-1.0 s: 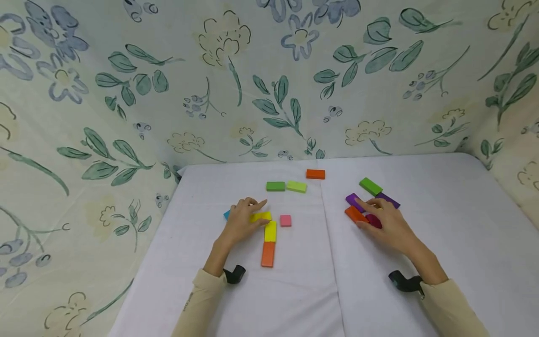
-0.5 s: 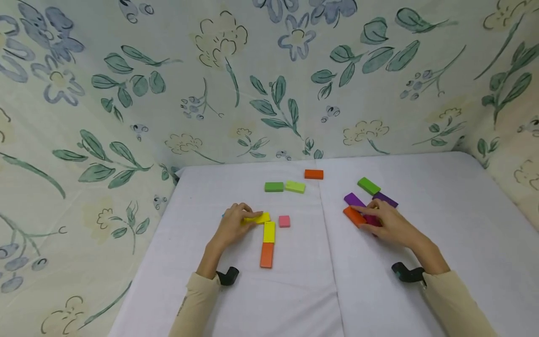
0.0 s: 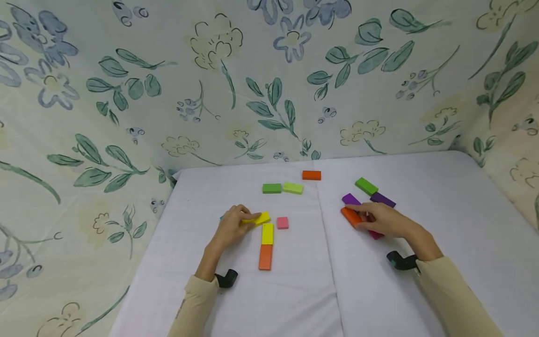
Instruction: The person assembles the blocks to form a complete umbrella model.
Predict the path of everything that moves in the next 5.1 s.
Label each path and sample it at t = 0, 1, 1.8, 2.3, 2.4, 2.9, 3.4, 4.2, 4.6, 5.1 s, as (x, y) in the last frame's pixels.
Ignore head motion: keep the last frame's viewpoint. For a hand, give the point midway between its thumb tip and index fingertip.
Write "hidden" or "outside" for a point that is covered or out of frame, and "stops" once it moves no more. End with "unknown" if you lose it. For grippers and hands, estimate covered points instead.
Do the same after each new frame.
short yellow block: (268, 234) (268, 234) (270, 235) (270, 235) (270, 235) (268, 235) (286, 220) (306, 213) stops
orange block: (351, 217) (348, 225) (346, 225) (345, 224) (345, 224) (345, 226) (342, 227) (336, 228) (323, 233) (310, 236)
left hand: (261, 219) (265, 225) (274, 235) (274, 235) (274, 235) (273, 238) (290, 222) (310, 213) stops
right hand: (356, 218) (354, 228) (352, 228) (353, 227) (353, 227) (353, 228) (349, 229) (343, 229) (330, 235) (316, 238)

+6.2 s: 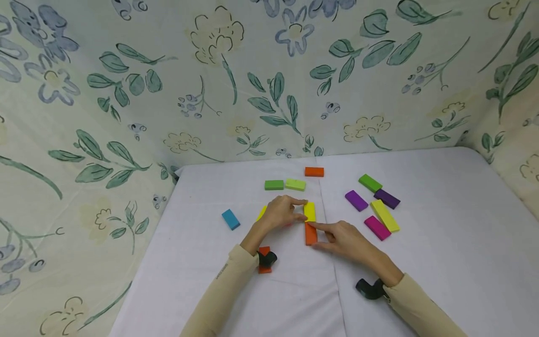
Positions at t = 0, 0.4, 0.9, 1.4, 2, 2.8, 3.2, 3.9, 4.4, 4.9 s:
magenta block: (377, 227) (377, 227) (377, 227) (377, 227) (375, 229) (375, 229) (374, 230) (364, 231) (330, 254) (316, 262)
left hand: (312, 211) (315, 223) stops
right hand: (317, 237) (346, 228) (382, 221) (382, 225) (380, 226) (381, 229) (381, 230) (370, 232) (335, 254) (321, 263)

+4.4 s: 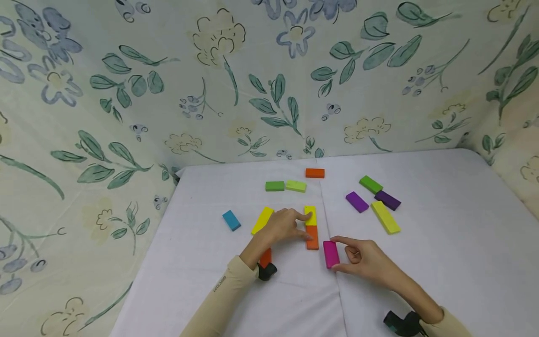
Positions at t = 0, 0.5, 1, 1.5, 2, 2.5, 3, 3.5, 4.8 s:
magenta block: (331, 255) (317, 263) (315, 266) stops
long pale yellow block: (386, 217) (386, 217) (386, 217) (386, 217) (386, 217) (386, 217) (384, 217) (384, 219) (339, 208)
left hand: (316, 227) (316, 226) (315, 227) (316, 228) (317, 237) (318, 239) (317, 240) (318, 241) (320, 246)
right hand: (336, 255) (322, 264) (320, 271) (320, 269) (337, 251) (391, 217) (391, 217) (394, 222) (347, 210)

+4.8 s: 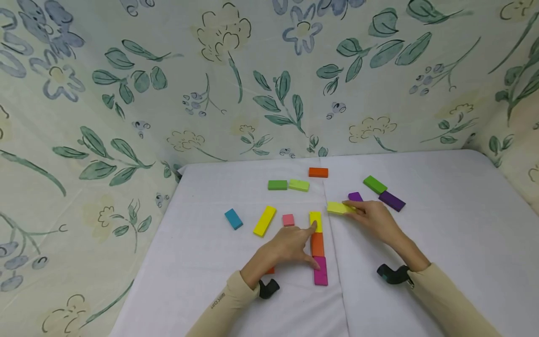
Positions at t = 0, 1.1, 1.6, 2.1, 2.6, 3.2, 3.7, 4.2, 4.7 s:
long bright yellow block: (264, 221) (264, 221) (264, 221) (264, 221) (264, 221) (268, 219) (267, 216) (272, 210) (287, 203)
long pale yellow block: (344, 209) (331, 209) stops
left hand: (323, 247) (324, 248) (324, 248) (320, 237) (279, 211) (276, 212) (275, 213) (280, 209) (295, 203)
right hand: (351, 210) (335, 210) (325, 214) stops

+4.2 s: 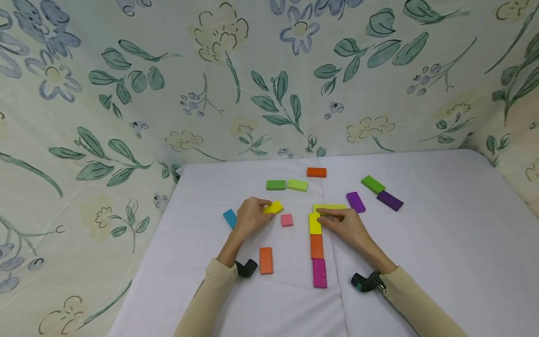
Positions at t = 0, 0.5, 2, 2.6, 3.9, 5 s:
long bright yellow block: (270, 210) (285, 203) (295, 208) (299, 208) (305, 209) (305, 208)
left hand: (278, 209) (293, 203) (303, 208) (307, 210) (320, 218) (320, 219)
right hand: (322, 217) (323, 216) (322, 216) (322, 216) (345, 205) (363, 203)

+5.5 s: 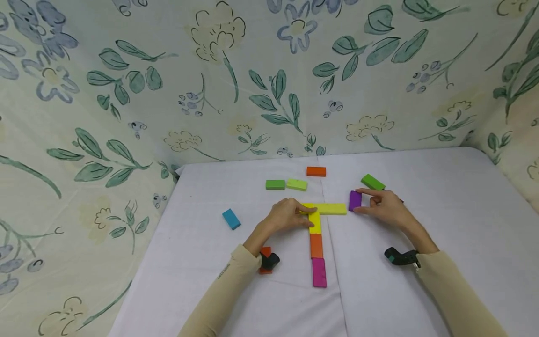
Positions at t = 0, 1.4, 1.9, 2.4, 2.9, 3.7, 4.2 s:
dark purple block: (402, 200) (402, 200) (391, 199) (386, 200) (359, 185) (343, 186) (346, 186)
right hand: (362, 202) (398, 197) (400, 200) (395, 201) (369, 187) (354, 187) (357, 188)

